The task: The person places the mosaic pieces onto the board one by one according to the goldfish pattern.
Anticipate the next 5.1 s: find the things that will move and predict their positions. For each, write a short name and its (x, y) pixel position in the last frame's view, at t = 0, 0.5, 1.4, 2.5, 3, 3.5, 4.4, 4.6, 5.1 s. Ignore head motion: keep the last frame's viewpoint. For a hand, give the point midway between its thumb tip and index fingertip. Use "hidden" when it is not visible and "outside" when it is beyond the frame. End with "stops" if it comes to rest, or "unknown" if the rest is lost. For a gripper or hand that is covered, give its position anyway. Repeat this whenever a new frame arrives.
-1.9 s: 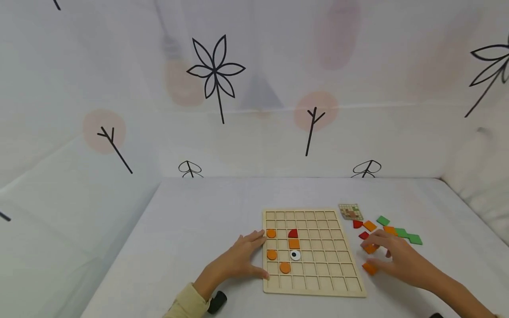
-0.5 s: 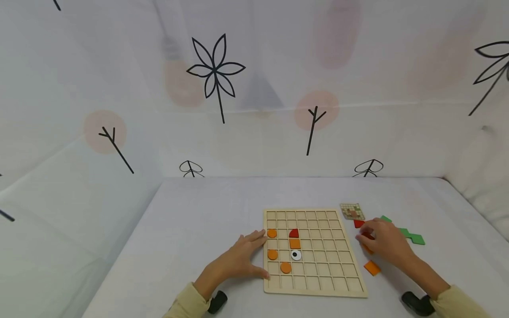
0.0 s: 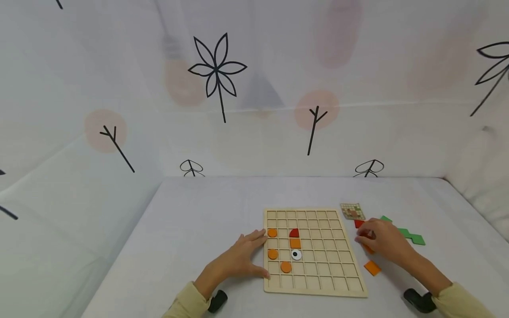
red quarter-circle tile: (369, 237) (362, 238) (326, 251) (297, 266) stops
right hand: (364, 241) (366, 243) (330, 256) (301, 272) (301, 271) (319, 266) (373, 266) (377, 271) (374, 271)

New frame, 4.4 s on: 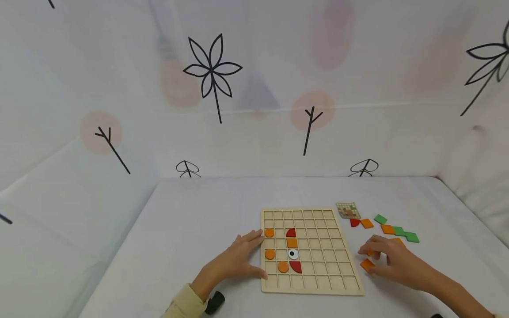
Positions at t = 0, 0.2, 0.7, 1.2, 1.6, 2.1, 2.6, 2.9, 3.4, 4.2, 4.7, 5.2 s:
orange square tile: (367, 266) (368, 266) (365, 265) (351, 261) (334, 262) (319, 263) (309, 266) stops
right hand: (369, 264) (373, 270) (370, 269) (354, 264) (337, 265) (322, 267) (312, 271) (311, 272) (327, 266) (382, 256) (405, 266) (415, 272)

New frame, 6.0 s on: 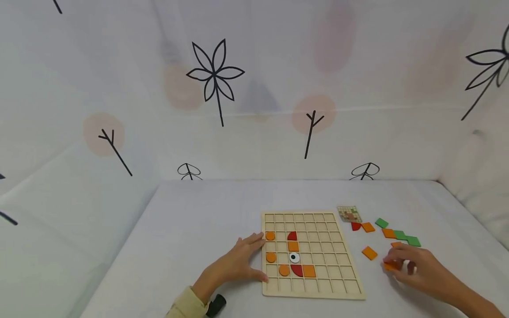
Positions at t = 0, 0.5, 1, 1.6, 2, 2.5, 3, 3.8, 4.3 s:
orange square tile: (391, 265) (360, 260) (336, 267) (324, 270) stops
right hand: (393, 270) (363, 264) (337, 271) (325, 276) (324, 277) (336, 269) (355, 258) (372, 256) (373, 256)

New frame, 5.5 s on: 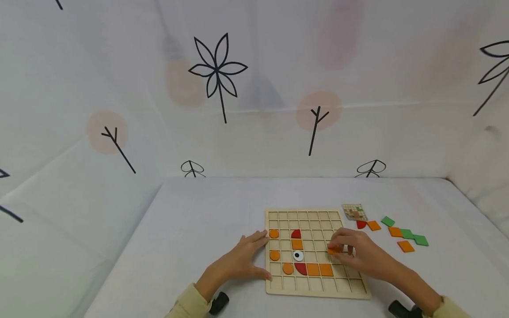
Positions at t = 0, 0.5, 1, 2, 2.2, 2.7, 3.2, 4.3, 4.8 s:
orange square tile: (334, 251) (316, 254) (310, 257) stops
orange square tile: (406, 246) (406, 246) (406, 246) (406, 246) (406, 246) (406, 246) (406, 246) (354, 250) (332, 254)
right hand: (336, 254) (321, 258) (313, 261) (356, 254) (372, 252) (395, 251) (409, 252) (358, 253) (336, 257)

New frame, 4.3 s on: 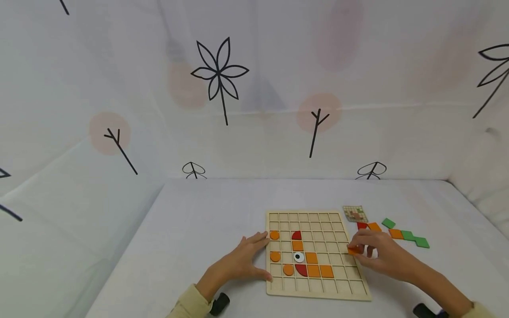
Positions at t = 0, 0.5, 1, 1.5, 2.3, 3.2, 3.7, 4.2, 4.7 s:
orange square tile: (355, 251) (332, 255) (323, 258) stops
orange square tile: (375, 227) (375, 227) (375, 227) (375, 227) (375, 227) (374, 228) (369, 229) (350, 234) (334, 238)
right hand: (358, 254) (336, 259) (327, 263) (342, 254) (374, 234) (381, 231) (375, 232) (355, 236) (338, 241)

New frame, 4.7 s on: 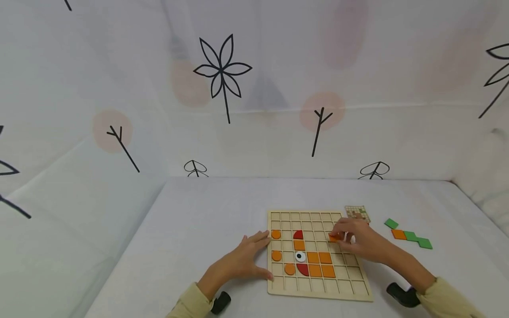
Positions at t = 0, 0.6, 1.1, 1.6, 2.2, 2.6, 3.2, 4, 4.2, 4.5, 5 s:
orange square tile: (336, 238) (322, 242) (314, 243) (311, 245) stops
orange square tile: (398, 234) (398, 234) (398, 234) (398, 234) (398, 234) (398, 234) (398, 234) (398, 238) (391, 238) (378, 238) (352, 239)
right hand: (340, 241) (326, 245) (320, 248) (316, 250) (341, 246) (365, 244) (392, 241) (403, 242) (397, 243) (384, 243) (358, 243)

